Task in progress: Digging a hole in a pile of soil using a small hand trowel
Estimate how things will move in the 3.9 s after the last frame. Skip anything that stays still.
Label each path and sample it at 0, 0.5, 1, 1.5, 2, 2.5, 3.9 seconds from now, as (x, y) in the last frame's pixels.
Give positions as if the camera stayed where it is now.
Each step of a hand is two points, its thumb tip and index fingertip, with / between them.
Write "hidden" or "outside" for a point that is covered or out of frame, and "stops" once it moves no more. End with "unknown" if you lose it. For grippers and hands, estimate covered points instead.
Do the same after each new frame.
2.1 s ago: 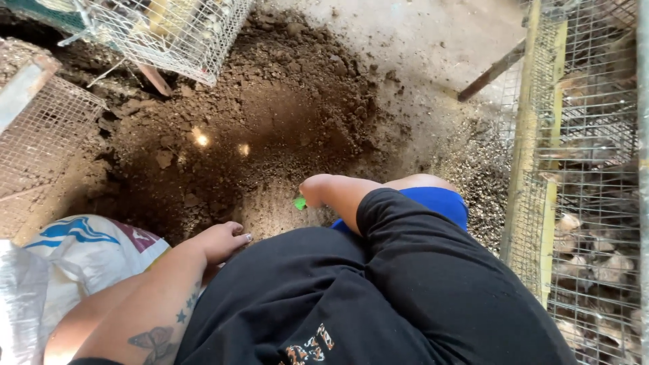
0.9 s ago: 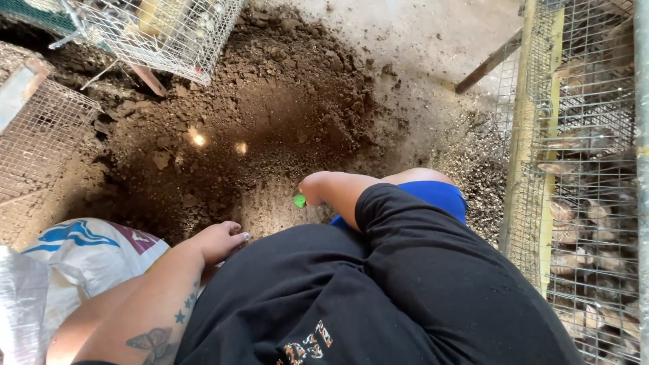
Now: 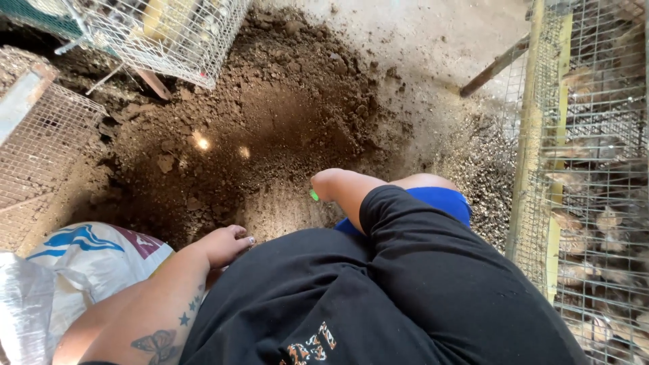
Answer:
small green hand trowel: (314, 195) (320, 189) (329, 194) (328, 195) (323, 193) (307, 198) (304, 203)
left hand: (255, 241)/(244, 234) (256, 240)/(245, 233) (258, 242)/(242, 224) (259, 252)/(245, 235) (254, 251)/(240, 233) (254, 251)/(240, 234) (231, 245)/(229, 249)
right hand: (321, 194)/(323, 191) (331, 184)/(333, 183) (337, 185)/(339, 187) (332, 185)/(337, 187) (327, 190)/(330, 190) (311, 193)/(312, 191) (314, 199)/(321, 195)

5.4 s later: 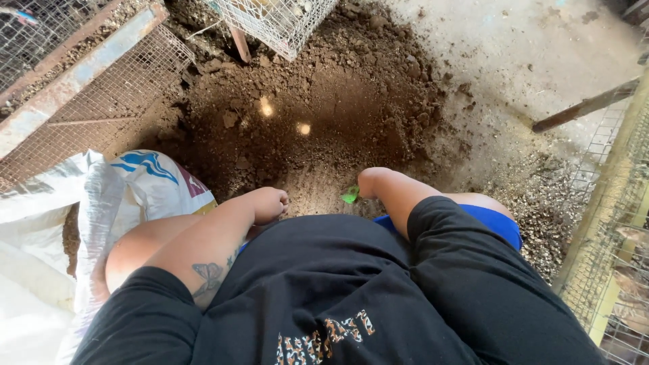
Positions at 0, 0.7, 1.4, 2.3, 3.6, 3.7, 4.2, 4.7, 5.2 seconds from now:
small green hand trowel: (350, 196) (351, 194) (356, 184) (350, 187) (350, 196) (350, 194) (350, 193) (351, 193) (363, 179)
left hand: (282, 205)/(286, 214) (277, 209)/(286, 215) (287, 202)/(283, 210) (295, 210)/(278, 211) (293, 214)/(277, 219) stops
right hand: (359, 190)/(372, 194) (363, 192)/(374, 194) (366, 184)/(369, 182) (368, 189)/(370, 191) (367, 199)/(372, 200) (366, 197)/(372, 199) (365, 193)/(372, 197) (370, 197)/(372, 196) (374, 185)/(373, 186)

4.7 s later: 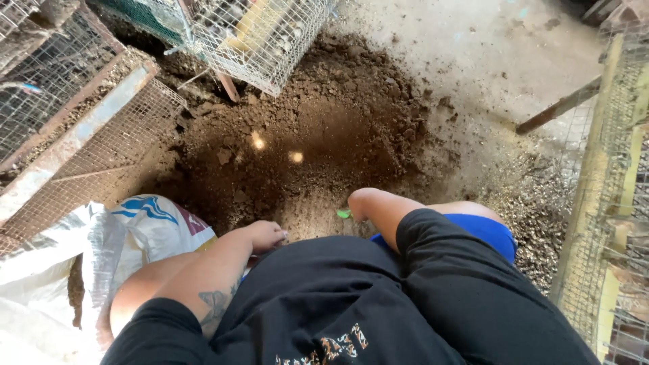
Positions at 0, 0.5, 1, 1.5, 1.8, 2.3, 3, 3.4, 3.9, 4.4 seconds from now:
small green hand trowel: (344, 214) (354, 200) (345, 209) (343, 207) (347, 207) (348, 207) (343, 200) (343, 204) (339, 183) (338, 203)
right hand: (362, 216)/(364, 215) (365, 204)/(365, 206) (363, 208)/(359, 204) (353, 213)/(357, 213) (352, 212)/(360, 210) (356, 214)/(361, 211) (347, 202)/(352, 197) (352, 207)/(357, 206) (352, 189)/(355, 186) (352, 206)/(354, 204)

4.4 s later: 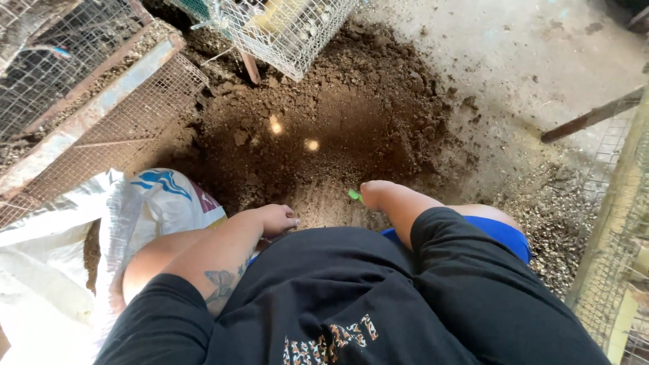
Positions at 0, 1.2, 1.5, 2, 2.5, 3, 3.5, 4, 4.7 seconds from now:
small green hand trowel: (355, 195) (359, 197) (362, 196) (368, 190) (360, 189) (365, 189) (372, 191) (371, 191) (365, 194)
right hand: (369, 198)/(371, 197) (370, 202)/(373, 199) (377, 195)/(374, 188) (379, 186)/(377, 183) (371, 191)/(368, 187) (380, 197)/(376, 193) (382, 190)/(379, 184) (381, 188)/(380, 188) (377, 195)/(380, 192)

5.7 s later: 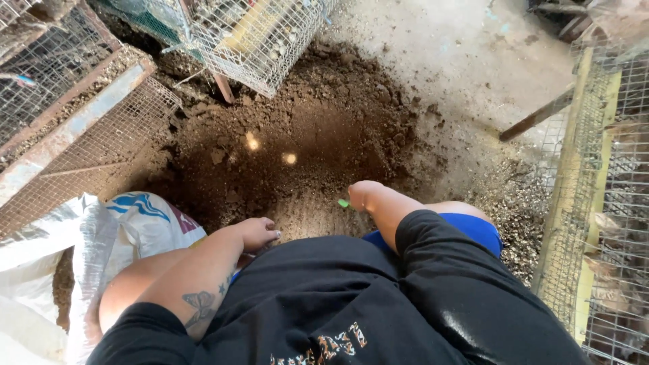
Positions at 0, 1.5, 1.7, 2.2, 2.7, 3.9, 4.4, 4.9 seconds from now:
right hand: (354, 200)/(352, 198) (350, 203)/(353, 204) (351, 203)/(352, 202) (353, 207)/(357, 208) (348, 201)/(351, 203) (352, 205)/(357, 204) (359, 205)/(359, 205) (354, 205)/(364, 205)

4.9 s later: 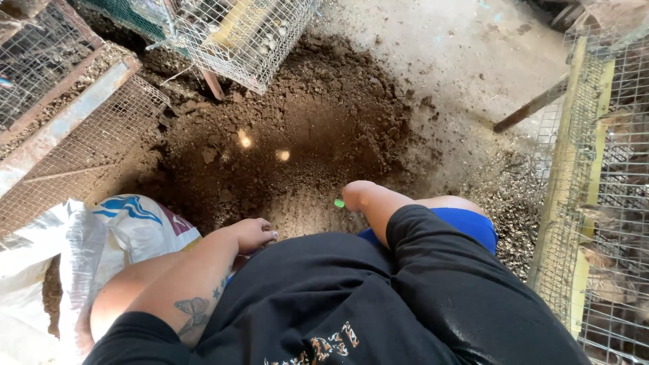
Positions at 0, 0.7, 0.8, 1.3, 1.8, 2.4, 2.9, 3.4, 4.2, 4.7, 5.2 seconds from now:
small green hand trowel: (339, 203) (332, 205) (331, 205) (337, 204) (339, 210) (328, 177) (328, 199) (336, 198) (325, 192) (327, 207) (334, 200)
left hand: (277, 236)/(269, 239) (280, 246)/(269, 233) (281, 247)/(270, 232) (278, 255)/(270, 232) (277, 256)/(270, 233) (279, 253)/(271, 231) (278, 255)/(272, 233) (278, 254)/(271, 231) (282, 246)/(270, 228) (283, 246)/(270, 229) (276, 244)/(271, 237)
right hand: (350, 203)/(361, 203) (348, 206)/(349, 204) (345, 205)/(346, 203) (345, 205)/(346, 205) (351, 209)/(352, 208) (345, 186)/(342, 183) (351, 200)/(350, 197) (346, 198)/(351, 203) (339, 200)/(345, 199) (341, 206)/(344, 206) (348, 202)/(351, 205)

